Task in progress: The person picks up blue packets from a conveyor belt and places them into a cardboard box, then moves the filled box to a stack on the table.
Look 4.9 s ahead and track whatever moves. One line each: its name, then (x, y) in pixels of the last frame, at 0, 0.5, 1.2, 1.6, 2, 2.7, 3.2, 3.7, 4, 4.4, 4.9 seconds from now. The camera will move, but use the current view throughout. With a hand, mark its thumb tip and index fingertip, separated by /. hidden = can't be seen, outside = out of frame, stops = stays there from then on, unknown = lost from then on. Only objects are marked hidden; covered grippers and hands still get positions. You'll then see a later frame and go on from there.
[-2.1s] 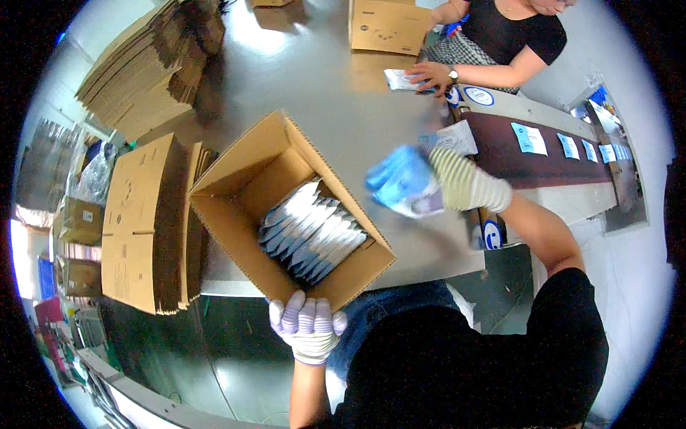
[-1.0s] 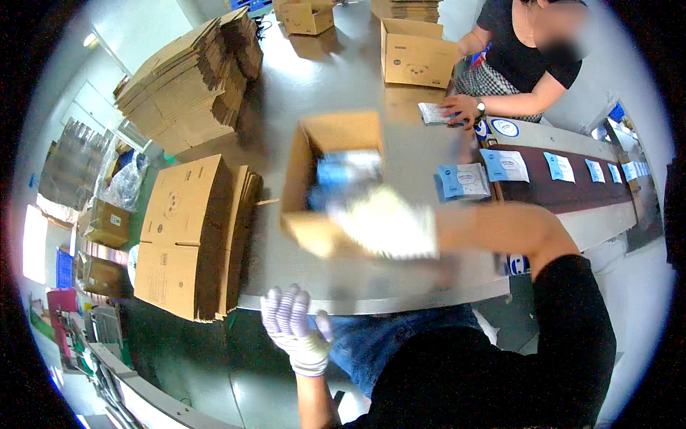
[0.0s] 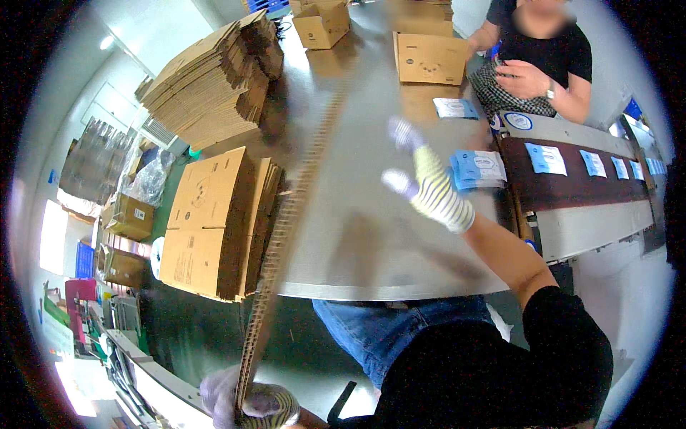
brown cardboard box: (281, 252) (381, 233) (349, 241) (356, 250) (309, 209) (352, 243) (360, 226) stops
left hand: (248, 389)/(229, 367) (271, 316)/(272, 309) (327, 264)/(325, 250) (356, 271)/(357, 251) (263, 280)/(263, 283) (270, 300)/(261, 283) (355, 303)/(340, 301) (357, 297)/(354, 294) (356, 298)/(353, 294) (361, 298)/(353, 293) (362, 298)/(353, 294)
right hand: (380, 180)/(392, 134) (421, 152)/(422, 139) (360, 200)/(362, 161) (368, 200)/(370, 188) (390, 192)/(400, 164) (353, 293)/(357, 270) (377, 217)/(371, 206) (380, 209)/(370, 205) (380, 209)/(370, 205) unknown

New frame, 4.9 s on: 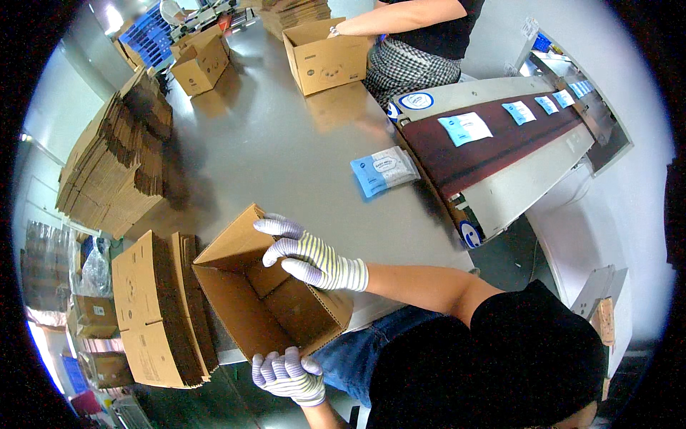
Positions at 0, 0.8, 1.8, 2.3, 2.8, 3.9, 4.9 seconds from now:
brown cardboard box: (272, 285) (272, 285) (271, 285) (261, 285) (261, 286) (258, 288) (252, 290)
bunch of blue and white packets: hidden hidden (393, 167) (393, 167) (393, 167) (393, 167) (358, 265)
left hand: (301, 355)/(294, 353) (302, 355)/(294, 352) (302, 354)/(294, 352) (296, 348)/(284, 346) (302, 343)/(283, 354) (307, 346)/(285, 359) (310, 343)/(287, 357)
right hand: (281, 267)/(272, 264) (283, 265)/(271, 263) (284, 265)/(271, 263) (265, 264)/(254, 261) (262, 264)/(253, 263) (378, 137)/(378, 129) (381, 269)/(369, 254)

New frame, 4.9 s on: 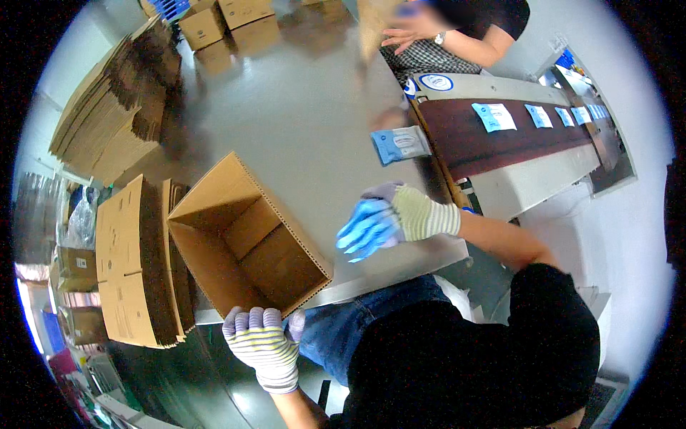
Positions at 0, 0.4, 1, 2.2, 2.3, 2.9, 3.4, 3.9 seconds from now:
brown cardboard box: (249, 240) (257, 242) (285, 259) (244, 231) (245, 230) (246, 228) (249, 229) (269, 244)
bunch of blue and white packets: (372, 226) (385, 186) (322, 282) (299, 236) (302, 236) (284, 253) (247, 285) (274, 312)
bunch of blue and white packets: (400, 145) (400, 145) (400, 145) (400, 145) (400, 145) (382, 219) (393, 170) (267, 242)
left hand: (303, 306)/(276, 319) (316, 312)/(297, 324) (345, 336)/(343, 341) (304, 302)/(282, 303) (304, 302)/(282, 304) (309, 296)/(288, 307) (319, 305)/(301, 310) (340, 317)/(336, 318)
right hand: (385, 239)/(373, 222) (367, 233)/(346, 205) (323, 291)/(313, 279) (409, 115)/(401, 100) (413, 116)/(398, 103) (400, 229)/(388, 195) (410, 167)/(382, 162) (288, 244)/(261, 227)

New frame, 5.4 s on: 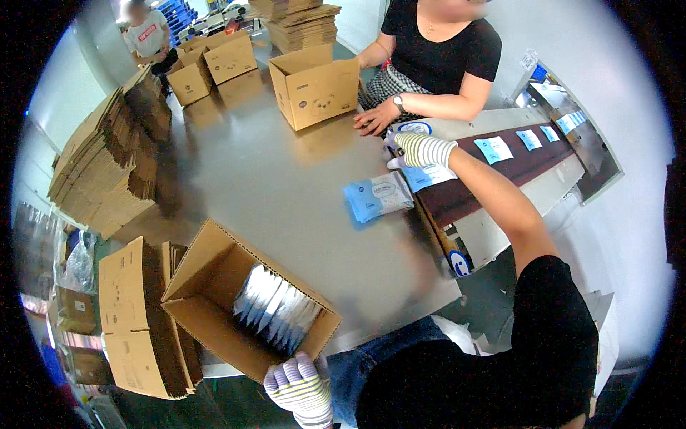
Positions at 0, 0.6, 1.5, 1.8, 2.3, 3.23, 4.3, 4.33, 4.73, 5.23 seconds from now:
brown cardboard box: (249, 302) (231, 307) (253, 329) (252, 315) outside stops
bunch of blue and white packets: (292, 322) (293, 317) (306, 335) (303, 328) hidden hidden hidden hidden hidden hidden
bunch of blue and white packets: (262, 298) (261, 298) (278, 320) (282, 304) hidden hidden hidden hidden hidden hidden
bunch of blue and white packets: (378, 197) (372, 245) (247, 304) (253, 282) hidden hidden hidden hidden hidden hidden
brown cardboard box: (128, 322) (128, 322) (128, 322) (128, 322) (128, 322) (128, 332) (296, 319) (298, 319) (278, 345) (280, 332)
left hand: (315, 353)/(300, 356) (314, 349)/(301, 354) (332, 368)/(326, 370) (323, 359)/(306, 355) (247, 386)/(222, 379) (181, 398)/(169, 392) outside outside outside (288, 398)/(281, 370)
right hand: (392, 166)/(389, 148) (391, 256)/(384, 230) (260, 315)/(232, 287) (346, 375)/(318, 349) (209, 224)/(191, 193) (314, 319)/(306, 299) (318, 226)/(316, 162) (322, 224)/(318, 150) (331, 320)/(282, 226) (285, 294)/(268, 223)

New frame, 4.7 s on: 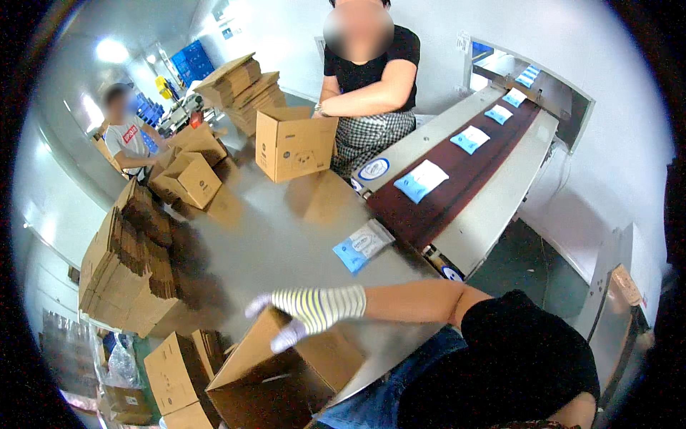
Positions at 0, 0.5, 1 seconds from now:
brown cardboard box: (281, 378) (286, 370) (301, 394)
left hand: outside (276, 400)/(271, 385) (307, 414)/(303, 418)
right hand: (277, 352)/(251, 310) (273, 345)/(252, 306) (278, 349)/(272, 330)

